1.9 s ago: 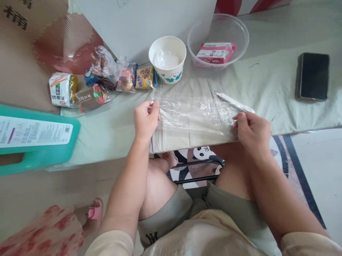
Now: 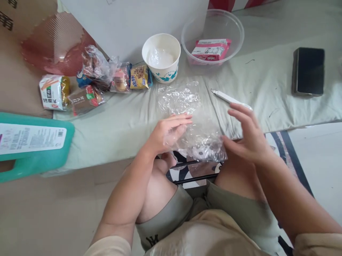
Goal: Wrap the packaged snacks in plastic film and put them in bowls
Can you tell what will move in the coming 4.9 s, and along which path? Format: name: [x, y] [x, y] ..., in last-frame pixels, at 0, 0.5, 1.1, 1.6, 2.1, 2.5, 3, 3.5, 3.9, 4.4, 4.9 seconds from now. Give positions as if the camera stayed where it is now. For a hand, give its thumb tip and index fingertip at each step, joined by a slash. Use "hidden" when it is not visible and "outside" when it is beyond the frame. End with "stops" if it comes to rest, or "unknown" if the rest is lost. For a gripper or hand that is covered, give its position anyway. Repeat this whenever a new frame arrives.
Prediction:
clear plastic film sheet: [190, 121] [187, 102] [184, 101] [180, 102] [175, 100] [173, 100] [169, 102] [183, 102] [187, 101] [176, 101] [174, 101]
left hand: [188, 126]/[195, 125] [179, 119]/[181, 119] [172, 110]/[172, 117] [171, 107]/[167, 104] [164, 112]/[155, 98] [159, 105]/[156, 100] [151, 106]/[149, 107] [167, 107]/[157, 107] [168, 101]/[159, 96] [166, 104]/[156, 89] [162, 110]/[155, 103]
right hand: [223, 135]/[221, 116] [198, 102]/[197, 112] [200, 101]/[198, 99] [199, 108]/[196, 94] [189, 114]/[184, 105] [189, 116]/[183, 106] [190, 116]/[183, 107] [198, 108]/[213, 79] [206, 102]/[216, 77] [189, 121]/[186, 120] [189, 117]/[185, 115]

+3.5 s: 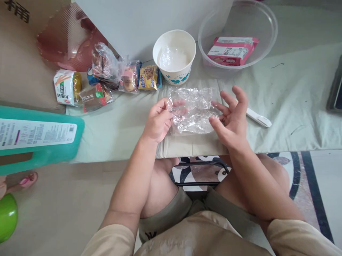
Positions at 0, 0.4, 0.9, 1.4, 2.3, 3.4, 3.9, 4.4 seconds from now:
clear plastic film sheet: [193, 111] [197, 109] [186, 106] [183, 106] [183, 107] [189, 113] [194, 114] [192, 117]
left hand: [175, 114]/[165, 112] [177, 107]/[168, 101] [174, 108]/[166, 91] [169, 115]/[163, 107] [172, 120]/[167, 110] [178, 124]/[182, 109] [178, 126]/[179, 119] [174, 117]/[174, 115]
right hand: [209, 118]/[231, 88] [220, 113]/[234, 86] [197, 130]/[194, 128] [198, 125]/[193, 122] [197, 126]/[191, 118] [194, 132]/[191, 130] [204, 127]/[202, 122] [211, 116]/[215, 103]

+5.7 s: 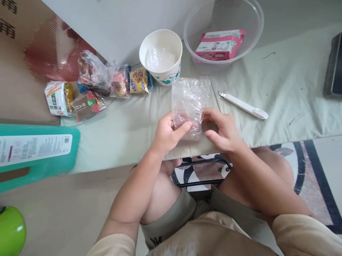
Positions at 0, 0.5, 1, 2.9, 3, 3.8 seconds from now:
clear plastic film sheet: [190, 108] [196, 120] [204, 132] hidden [162, 65] [162, 65]
yellow and blue snack packets: [140, 80] [140, 80] [140, 80] [135, 80] [137, 80] [157, 118]
white utility knife: [244, 105] [244, 105] [244, 105] [244, 105] [243, 105] [237, 102]
left hand: [194, 122]/[188, 121] [192, 123]/[194, 119] [190, 125]/[198, 129] [157, 102]/[151, 86] [158, 102]/[153, 87] [157, 107]/[152, 97]
right hand: [203, 130]/[197, 116] [202, 121]/[199, 111] [211, 121]/[207, 128] [156, 80]/[148, 83] [164, 90]/[156, 95] [236, 109]/[238, 98]

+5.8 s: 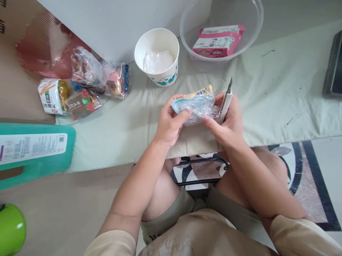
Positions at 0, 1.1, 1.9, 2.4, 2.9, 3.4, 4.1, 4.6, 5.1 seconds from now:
clear plastic film sheet: [197, 109] [196, 105] [189, 98] [182, 93] [178, 96] [179, 103] [184, 109] [201, 112] [203, 113]
yellow and blue snack packets: [193, 105] [194, 104] [189, 99] [181, 94] [179, 97] [181, 104] [200, 114] [189, 113] [190, 111]
white utility knife: [226, 105] [226, 98] [199, 111] [200, 110] [230, 97] [239, 97] [246, 101] stops
left hand: [194, 109]/[187, 99] [191, 115]/[192, 105] [188, 116]/[181, 94] [189, 111]/[169, 91] [182, 109]/[163, 95] [175, 108]/[166, 100] [168, 107]/[159, 103] [161, 115]/[154, 102] [153, 123]/[152, 126]
right hand: [203, 117]/[210, 102] [218, 108]/[210, 100] [199, 115]/[200, 113] [201, 115]/[201, 113] [226, 102]/[226, 98] [235, 98]/[236, 89] [226, 113]/[219, 115] [254, 100]/[243, 95] [246, 112]/[249, 117]

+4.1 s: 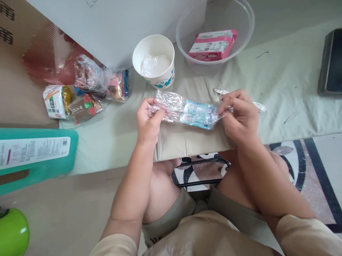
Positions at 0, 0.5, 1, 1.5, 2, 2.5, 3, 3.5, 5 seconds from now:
clear plastic film sheet: [182, 111] [198, 113] [198, 114] [198, 137] [197, 137] [187, 125] [188, 115] stops
yellow and blue snack packets: [198, 114] [188, 114] [188, 112] [192, 123] [192, 123] [192, 125] [192, 127] [193, 126] [212, 29]
left hand: [167, 109]/[157, 106] [160, 117]/[153, 105] [152, 125]/[151, 128] [164, 157]/[173, 153] [169, 137]/[166, 112] [149, 100]/[147, 104] [181, 118]/[184, 110] [184, 130]/[187, 117] [153, 144]/[159, 134]
right hand: [223, 113]/[216, 115] [249, 100]/[238, 95] [241, 112]/[244, 117] [231, 135]/[231, 150] [219, 127]/[211, 123] [201, 130]/[191, 124] [194, 134]/[190, 117] [195, 134]/[190, 110] [232, 148]/[227, 148]

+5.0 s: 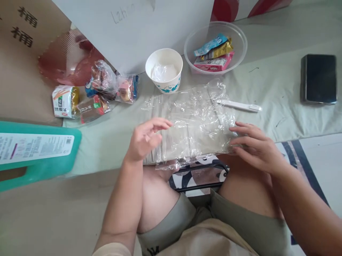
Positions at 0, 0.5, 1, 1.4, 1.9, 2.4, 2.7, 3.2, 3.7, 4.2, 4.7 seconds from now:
clear plastic film sheet: [190, 124] [194, 124] [200, 122] [209, 123] [214, 125] [206, 120] [201, 120] [199, 119] [201, 117] [197, 119] [199, 135]
left hand: [164, 139]/[169, 131] [172, 160]/[187, 148] [174, 171]/[183, 144] [175, 143]/[179, 147] [197, 153]/[200, 153] [167, 120]/[163, 130] [160, 119]/[161, 123] [158, 116]/[158, 115] [183, 127]/[185, 117] [185, 127]/[186, 109] [202, 149]/[209, 144]
right hand: [233, 148]/[228, 147] [233, 154]/[226, 145] [250, 130]/[256, 132] [250, 106]/[257, 105] [261, 103]/[265, 106] [245, 113]/[251, 106] [244, 113]/[248, 102] [238, 113]/[239, 97] [235, 117]/[233, 98] [210, 131]/[207, 117] [243, 129]/[239, 121]

